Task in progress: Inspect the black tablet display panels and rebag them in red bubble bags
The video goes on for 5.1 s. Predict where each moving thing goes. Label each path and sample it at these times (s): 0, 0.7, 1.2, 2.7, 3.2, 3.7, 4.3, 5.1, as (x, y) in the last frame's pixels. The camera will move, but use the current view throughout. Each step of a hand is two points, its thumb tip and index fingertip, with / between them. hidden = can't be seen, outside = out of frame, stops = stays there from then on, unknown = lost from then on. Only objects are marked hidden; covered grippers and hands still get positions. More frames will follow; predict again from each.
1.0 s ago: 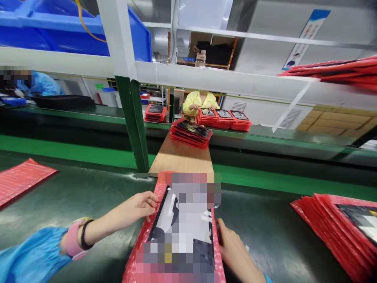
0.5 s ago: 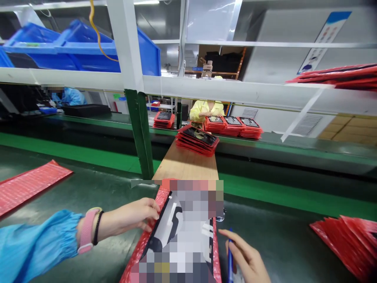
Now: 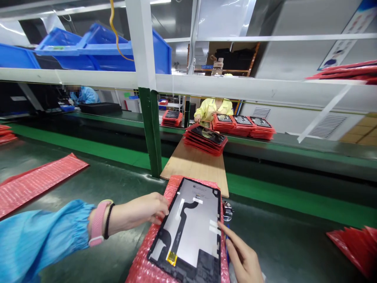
black tablet display panel: (190, 228) (196, 221) (203, 181) (185, 180) (190, 157) (199, 173) (209, 170) (203, 173)
blue pen: (229, 255) (238, 253) (267, 225) hidden (261, 192) (248, 198) (248, 214) (259, 214)
left hand: (171, 213)/(173, 208) (191, 211)/(196, 197) (190, 163)/(193, 158) (168, 161)/(171, 154) (169, 173)/(179, 159) (184, 175)/(198, 173) (195, 212)/(200, 211) (164, 157)/(164, 159)
right hand: (226, 238)/(217, 224) (243, 232)/(232, 212) (278, 216)/(234, 197) unknown

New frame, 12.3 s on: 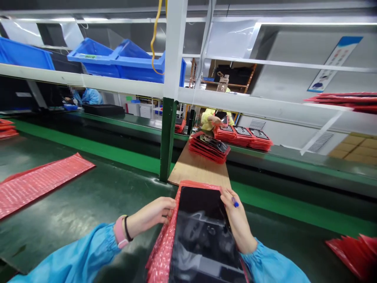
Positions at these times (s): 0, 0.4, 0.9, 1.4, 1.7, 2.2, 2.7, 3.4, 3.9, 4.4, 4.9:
black tablet display panel: (203, 236) (206, 237) (161, 220) (144, 210) (138, 206) stops
black tablet display panel: hidden hidden (210, 233) (210, 233) (210, 233) (210, 233) (210, 233) (212, 233) (227, 208) (214, 191) (210, 187)
blue pen: (234, 203) (230, 209) (248, 219) (247, 216) (254, 218) (258, 250) (253, 254) (267, 246) (308, 248) (283, 236) (262, 222)
red bubble bag: (194, 236) (198, 242) (160, 225) (146, 213) (139, 207) stops
left hand: (179, 207)/(179, 207) (195, 199)/(191, 194) (157, 191)/(158, 184) unknown
right hand: (221, 195)/(225, 189) (222, 198)/(227, 191) (239, 207)/(238, 206) (238, 207)/(237, 208) (244, 207)/(246, 208) (233, 229)/(234, 242) (220, 244)/(235, 256) (238, 224)/(237, 238) (264, 211)/(253, 201) (244, 210)/(238, 195) (235, 204)/(228, 192)

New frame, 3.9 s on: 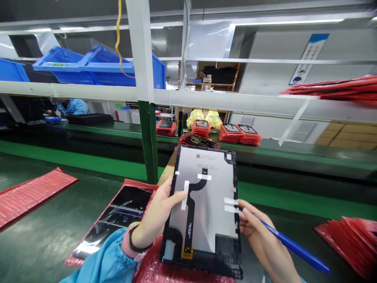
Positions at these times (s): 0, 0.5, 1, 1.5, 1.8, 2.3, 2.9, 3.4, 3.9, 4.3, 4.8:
black tablet display panel: (203, 208) (188, 192) (187, 188) (186, 189) (190, 189) (192, 190) (192, 191) (183, 165) (206, 191) (214, 186) (200, 184)
blue pen: (284, 240) (260, 231) (242, 218) (252, 222) (255, 217) (253, 216) (253, 215) (258, 209) (263, 217) (267, 231) (258, 225)
left hand: (189, 190)/(187, 173) (175, 178)/(171, 161) (175, 175)/(173, 161) (175, 176)/(173, 161) (178, 179)/(175, 161) (175, 175)/(176, 163) (178, 177)/(179, 164) (171, 180)/(175, 177) (195, 211)/(205, 198) (182, 192)/(185, 197) (158, 166)/(160, 165)
right hand: (242, 206)/(234, 197) (223, 208)/(218, 193) (215, 202)/(211, 190) (218, 204)/(216, 193) (218, 195)/(217, 204) (217, 192)/(228, 207) (214, 193)/(227, 207) (238, 187)/(232, 175) (243, 205)/(227, 197) (244, 212)/(228, 194) (235, 204)/(222, 190)

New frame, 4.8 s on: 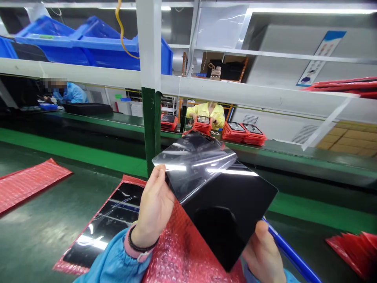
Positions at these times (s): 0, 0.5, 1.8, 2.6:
black tablet display panel: (218, 195) (186, 170) (187, 194) (196, 214)
blue pen: (290, 252) (242, 238) (305, 271) (296, 266)
left hand: (164, 167)/(167, 167) (155, 183)/(156, 182) unknown
right hand: (257, 220)/(237, 199) (215, 211)/(235, 179) (247, 227)/(234, 225) (247, 233)/(236, 221)

